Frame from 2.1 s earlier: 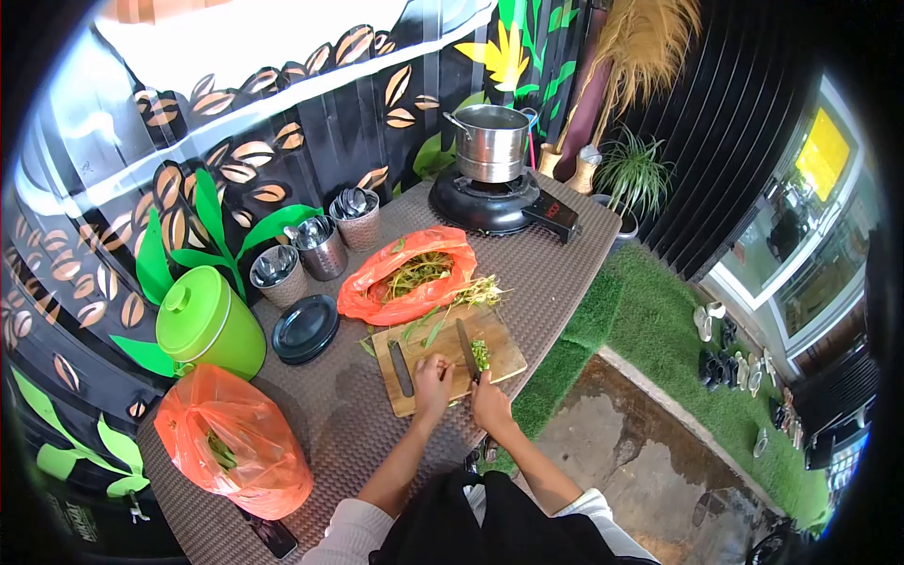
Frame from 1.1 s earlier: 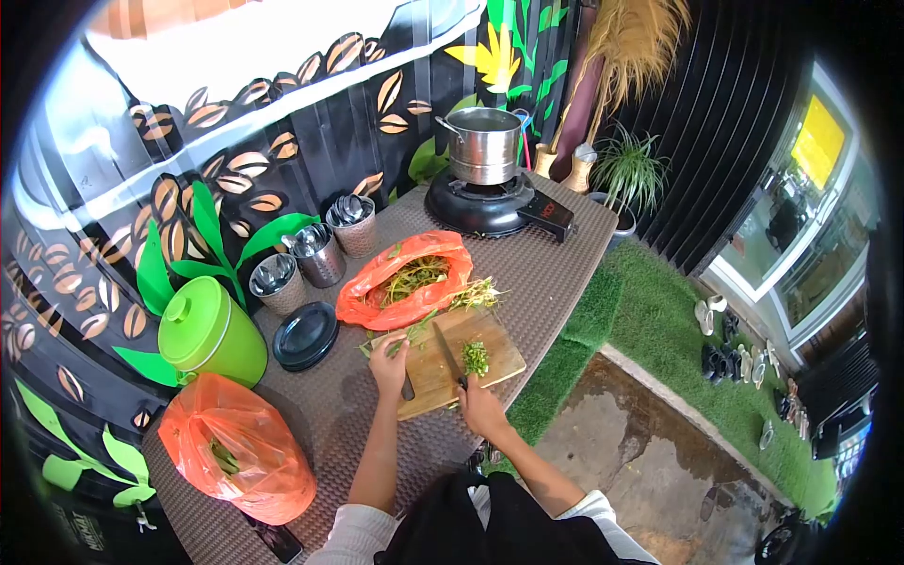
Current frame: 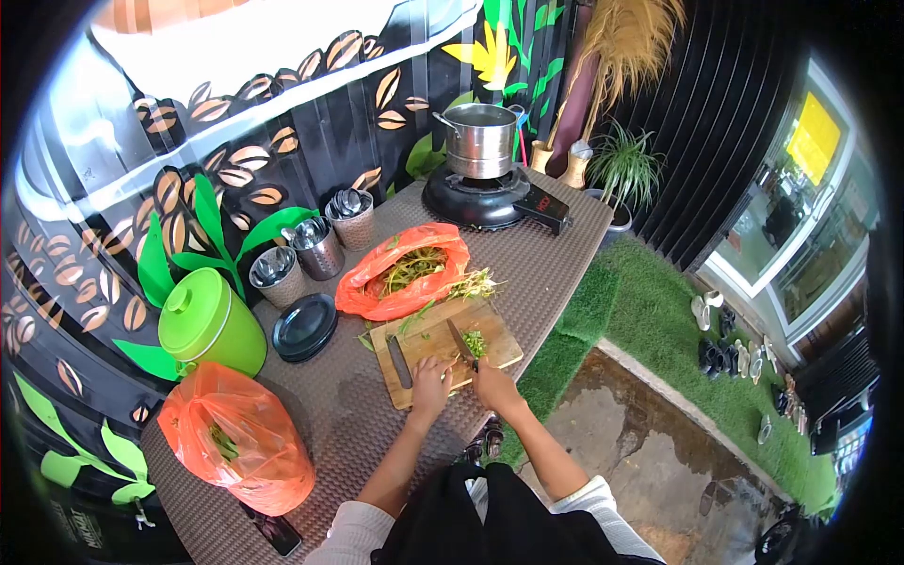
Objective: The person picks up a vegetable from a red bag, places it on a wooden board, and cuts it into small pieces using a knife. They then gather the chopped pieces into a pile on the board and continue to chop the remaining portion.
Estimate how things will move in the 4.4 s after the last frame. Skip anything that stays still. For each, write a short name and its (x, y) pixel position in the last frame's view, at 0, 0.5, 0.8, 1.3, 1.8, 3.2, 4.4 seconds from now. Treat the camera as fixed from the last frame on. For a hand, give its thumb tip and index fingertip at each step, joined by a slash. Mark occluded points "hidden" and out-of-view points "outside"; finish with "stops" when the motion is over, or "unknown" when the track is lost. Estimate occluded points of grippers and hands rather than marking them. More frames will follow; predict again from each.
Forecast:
right hand: (474, 371)/(484, 365) (468, 369)/(474, 360) (461, 365)/(472, 359) (465, 366)/(472, 357) (463, 375)/(471, 368) stops

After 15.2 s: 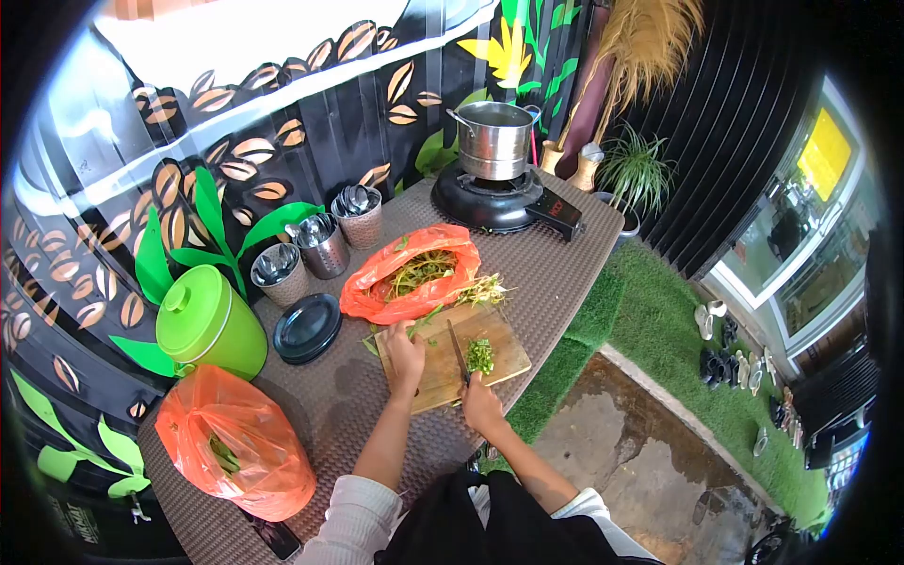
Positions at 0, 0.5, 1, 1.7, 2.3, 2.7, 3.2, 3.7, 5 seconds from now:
green vegetable stalk: (414, 328) (416, 326) (420, 356) (423, 365) (430, 361) (432, 368) (446, 375) stops
left hand: (415, 331)/(414, 323) (415, 331)/(412, 328) (424, 355)/(414, 350) (429, 365)/(425, 360) (439, 356)/(433, 353) (443, 363)/(440, 360) (455, 371)/(455, 369) (454, 369)/(453, 364) (451, 369)/(446, 366)

